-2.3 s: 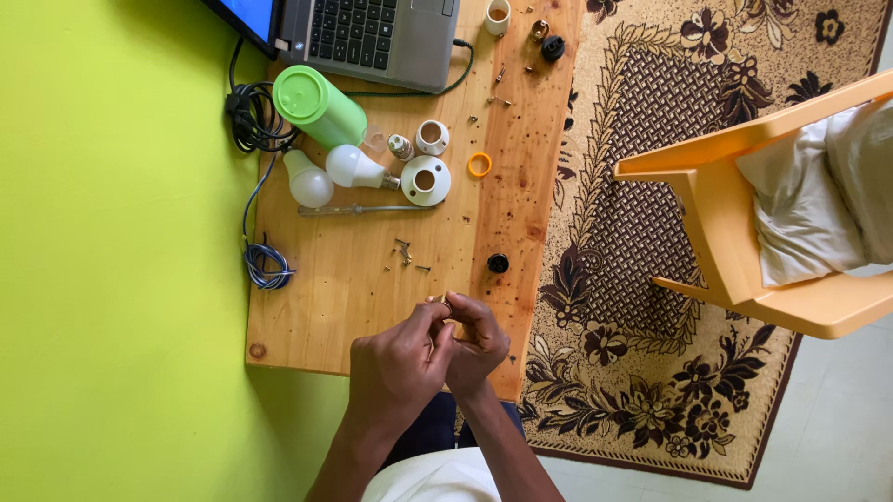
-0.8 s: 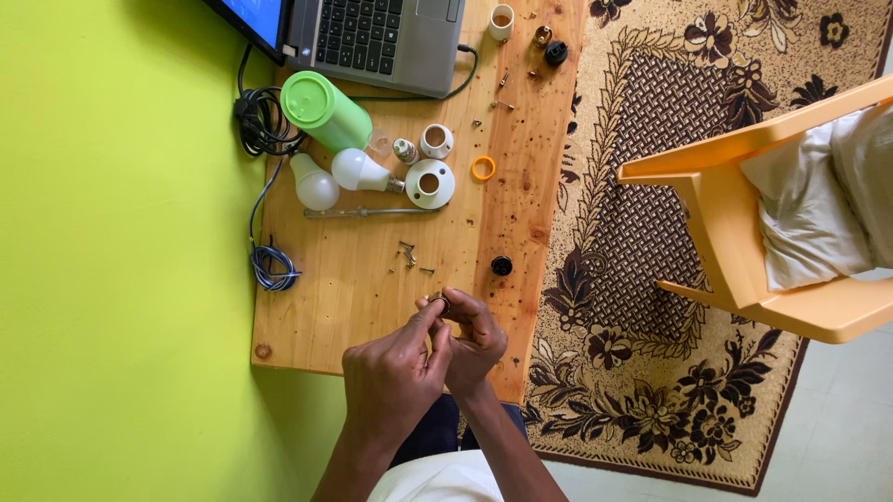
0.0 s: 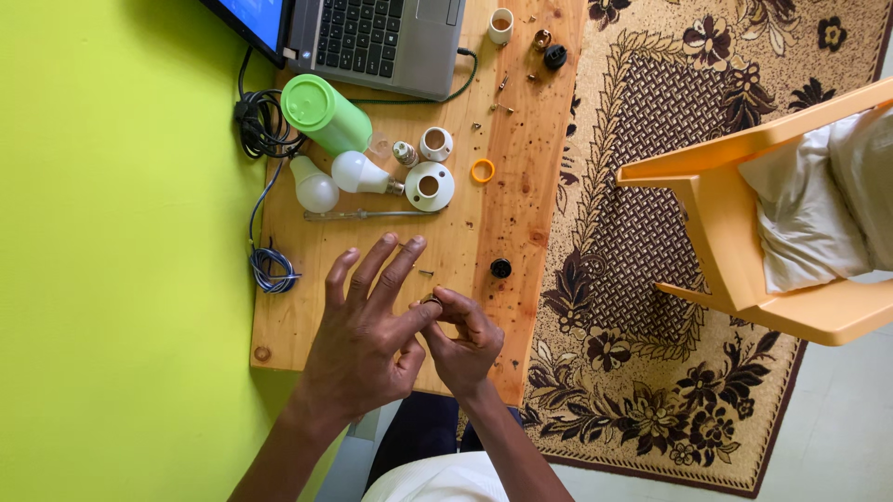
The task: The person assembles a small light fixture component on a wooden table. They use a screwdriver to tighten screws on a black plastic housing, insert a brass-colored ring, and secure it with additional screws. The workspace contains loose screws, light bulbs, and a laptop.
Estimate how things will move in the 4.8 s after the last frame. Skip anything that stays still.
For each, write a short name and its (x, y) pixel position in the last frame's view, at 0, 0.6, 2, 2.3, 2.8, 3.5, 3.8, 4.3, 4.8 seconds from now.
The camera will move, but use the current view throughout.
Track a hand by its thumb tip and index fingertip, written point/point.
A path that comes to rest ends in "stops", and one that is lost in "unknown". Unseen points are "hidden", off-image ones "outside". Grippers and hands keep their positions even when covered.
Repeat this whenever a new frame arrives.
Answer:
small brass and black lamp socket insert: (433, 303) (425, 309) hidden (418, 320) (423, 298) (435, 296) (440, 288) (441, 291) (444, 297)
left hand: (410, 339)/(432, 310) (400, 329)/(420, 307) (405, 331)/(412, 311) (395, 330)/(404, 314) (417, 319)/(420, 300) (432, 317)/(421, 309) (435, 318)/(428, 310) (450, 327)/(432, 285) (441, 319)/(441, 288)
right hand: (421, 312)/(438, 291) (416, 319)/(428, 292) (409, 331)/(417, 306) (413, 327)/(418, 302) (432, 314)/(431, 287) (443, 302)/(441, 284) (453, 295)/(447, 274) (463, 290)/(454, 271) (470, 292)/(459, 278)

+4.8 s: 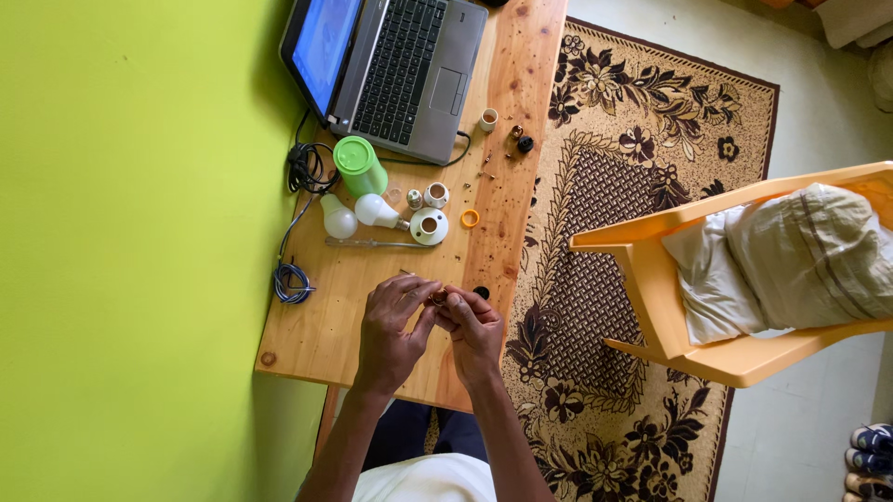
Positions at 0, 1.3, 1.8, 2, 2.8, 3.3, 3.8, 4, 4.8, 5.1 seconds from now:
small brass and black lamp socket insert: (437, 297) (458, 292) (460, 290) (460, 287) stops
clear-handled tester screwdriver: (380, 243) (382, 239) (393, 273) (416, 318) (425, 309) (426, 317) stops
left hand: (435, 310)/(437, 281) (353, 252)/(360, 240) (376, 298)/(380, 279) (394, 349)/(406, 311) (423, 336)/(418, 313) (423, 344)/(419, 319) (424, 343)/(420, 316) (427, 354)/(420, 318) stops
right hand: (457, 299)/(448, 289) (470, 298)/(474, 292) (471, 294)/(473, 289) stops

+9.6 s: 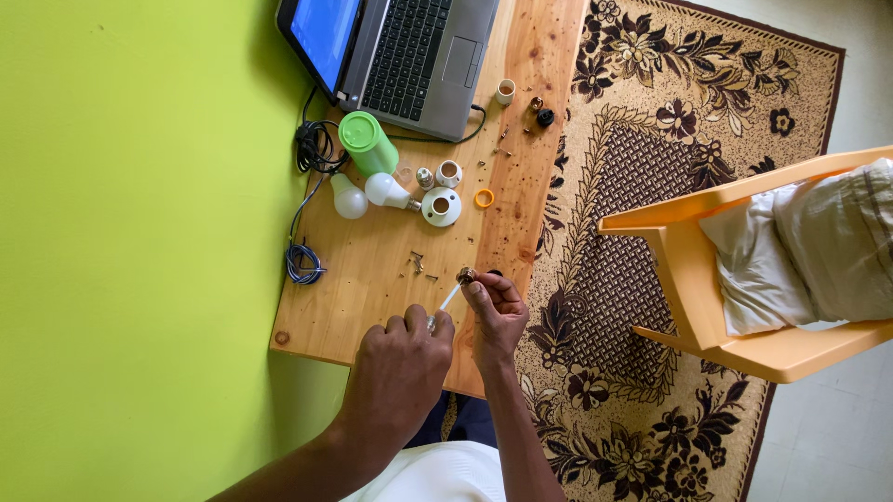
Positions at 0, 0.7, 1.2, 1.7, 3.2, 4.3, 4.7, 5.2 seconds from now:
clear-handled tester screwdriver: (440, 311) (440, 311) (440, 311) (442, 312) (447, 311) (453, 313) stops
left hand: (427, 342)/(429, 317) (425, 347)/(431, 315) (447, 351)/(436, 314) (448, 349)/(435, 315) (449, 330)/(435, 339) (452, 332)/(443, 328) (464, 348)/(451, 323) (464, 354)/(454, 321)

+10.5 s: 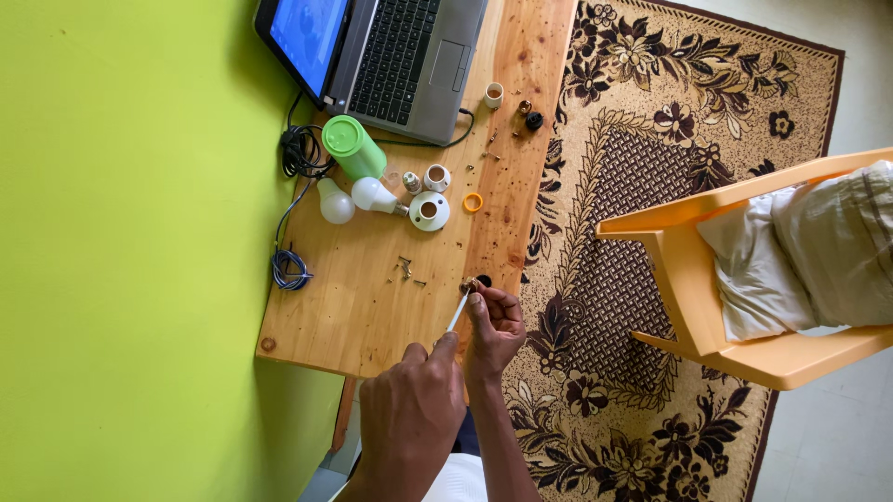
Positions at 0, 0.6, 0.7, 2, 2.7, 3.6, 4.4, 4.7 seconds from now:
clear-handled tester screwdriver: (451, 328) (450, 329) (449, 329) (469, 278) (454, 280) (489, 265) stops
left hand: (455, 368)/(447, 331) (456, 370)/(447, 332) (455, 372)/(446, 334) (462, 315)/(455, 285) (453, 312)/(446, 293) (479, 294)/(476, 273) stops
right hand: (477, 299)/(486, 291) (476, 300)/(484, 291) (477, 298)/(484, 290) (475, 311)/(482, 306) (493, 312)/(510, 291) (478, 297)/(491, 276) stops

